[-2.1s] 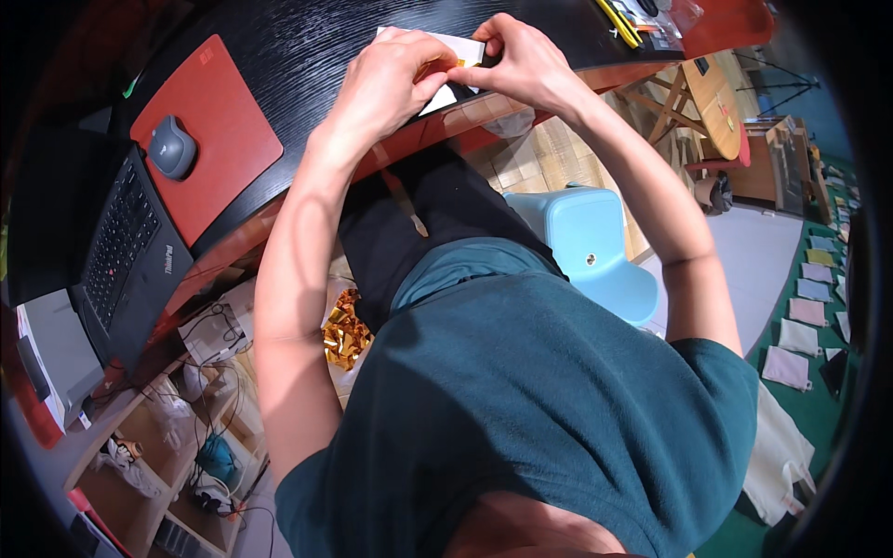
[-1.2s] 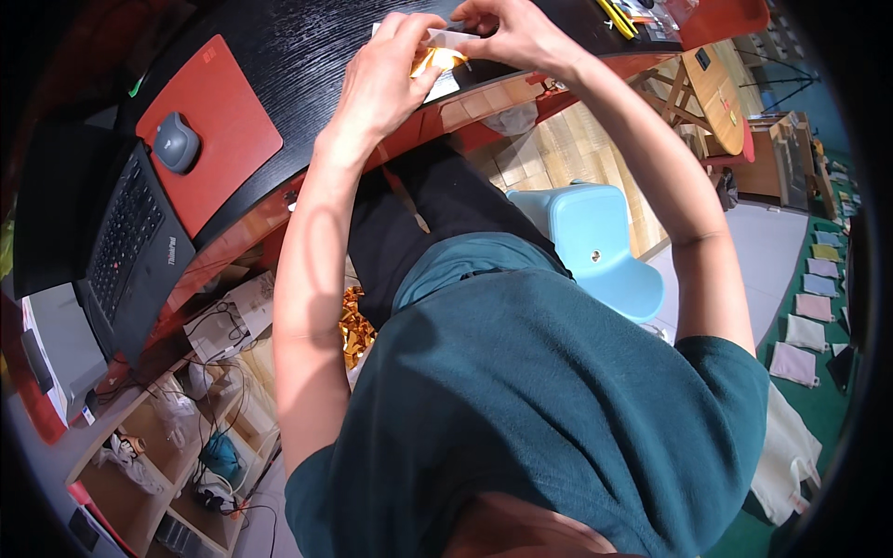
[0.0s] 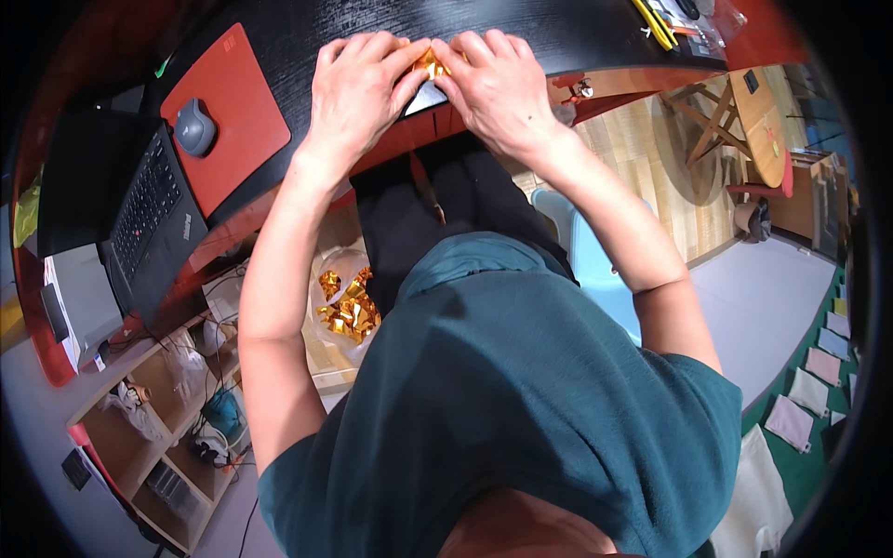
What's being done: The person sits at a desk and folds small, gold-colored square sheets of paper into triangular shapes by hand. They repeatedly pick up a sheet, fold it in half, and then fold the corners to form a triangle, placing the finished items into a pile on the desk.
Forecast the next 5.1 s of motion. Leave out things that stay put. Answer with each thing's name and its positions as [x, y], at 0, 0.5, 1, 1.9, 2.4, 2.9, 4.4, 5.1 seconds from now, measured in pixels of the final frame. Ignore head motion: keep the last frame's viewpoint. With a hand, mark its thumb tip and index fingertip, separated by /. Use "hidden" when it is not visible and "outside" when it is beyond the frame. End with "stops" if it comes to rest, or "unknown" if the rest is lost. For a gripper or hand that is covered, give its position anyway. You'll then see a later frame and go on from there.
gold foil paper sheet with white back: [430, 70] [433, 82] [436, 72] [435, 56] [444, 80] [470, 141] [487, 150] [511, 123]
left hand: [423, 71]/[424, 45] [427, 109]/[438, 71] [422, 88]/[418, 67] [413, 69]/[417, 41] [442, 118]/[439, 81] [471, 128]/[468, 118] [455, 126]/[452, 114] [395, 129]/[386, 107]
right hand: [442, 75]/[442, 46] [470, 97]/[451, 73] [456, 61]/[457, 55] [468, 65]/[439, 34] [502, 98]/[466, 79] [479, 112]/[468, 92] [472, 139]/[472, 127] [521, 127]/[524, 121]

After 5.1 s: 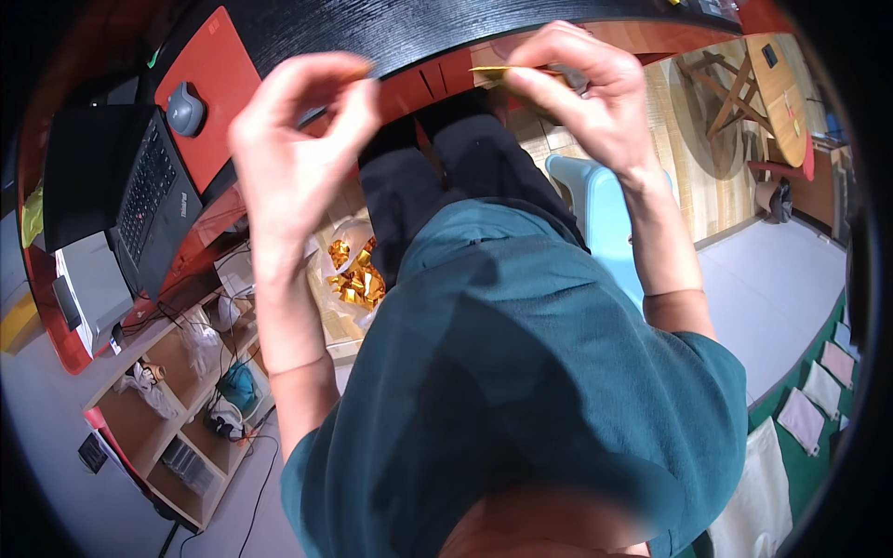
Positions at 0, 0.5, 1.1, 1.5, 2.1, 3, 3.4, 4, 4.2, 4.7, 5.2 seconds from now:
gold foil paper sheet with white back: [500, 75] [486, 128] [481, 40] [444, 68] [454, 120] [429, 133] [424, 150] [428, 161] [413, 24] [397, 33] [382, 47]
left hand: [372, 89]/[361, 68] [454, 113]/[442, 103] [461, 75]/[412, 37] [407, 63]/[386, 54] [446, 88]/[436, 74] [443, 114]/[437, 104] [446, 135]/[434, 127] [428, 114]/[425, 111] [371, 70]/[328, 53] [371, 73]/[337, 52] [344, 76]/[325, 59]
right hand: [511, 79]/[514, 73] [481, 108]/[471, 103] [522, 18]/[513, 13] [491, 92]/[486, 76] [458, 72]/[454, 72] [464, 109]/[467, 97] [475, 126]/[477, 117] [444, 101]/[452, 102] [481, 2]/[477, 14] [475, 15]/[472, 35] [458, 44]/[458, 58]

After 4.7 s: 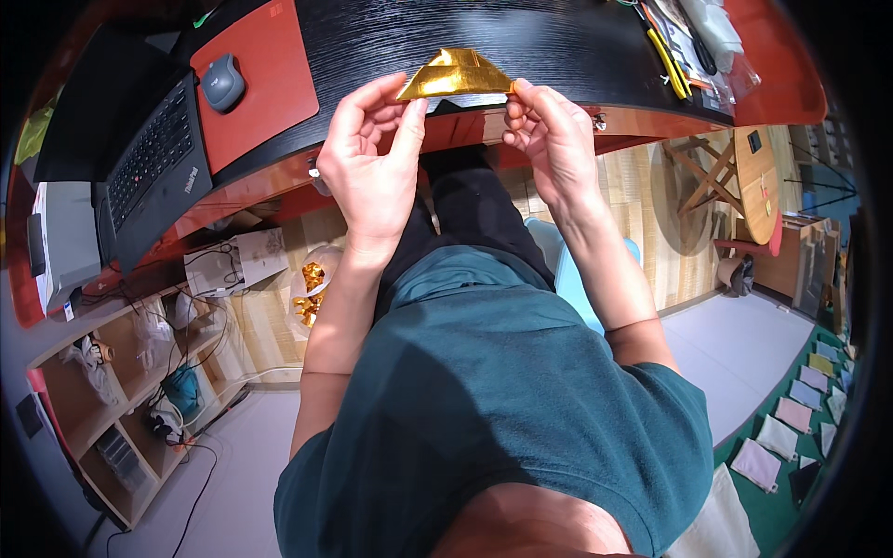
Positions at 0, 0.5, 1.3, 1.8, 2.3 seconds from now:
gold foil paper sheet with white back: [455, 77] [438, 86] [432, 86] [443, 93] [447, 101]
left hand: [424, 106]/[400, 77] [398, 101]/[384, 79] [392, 105]/[384, 79] [403, 116]/[396, 90] [419, 112]/[406, 96]
right hand: [521, 80]/[514, 96] [503, 101]/[496, 113] [485, 100]/[484, 109] [479, 107]/[495, 98] [481, 95]/[483, 80]

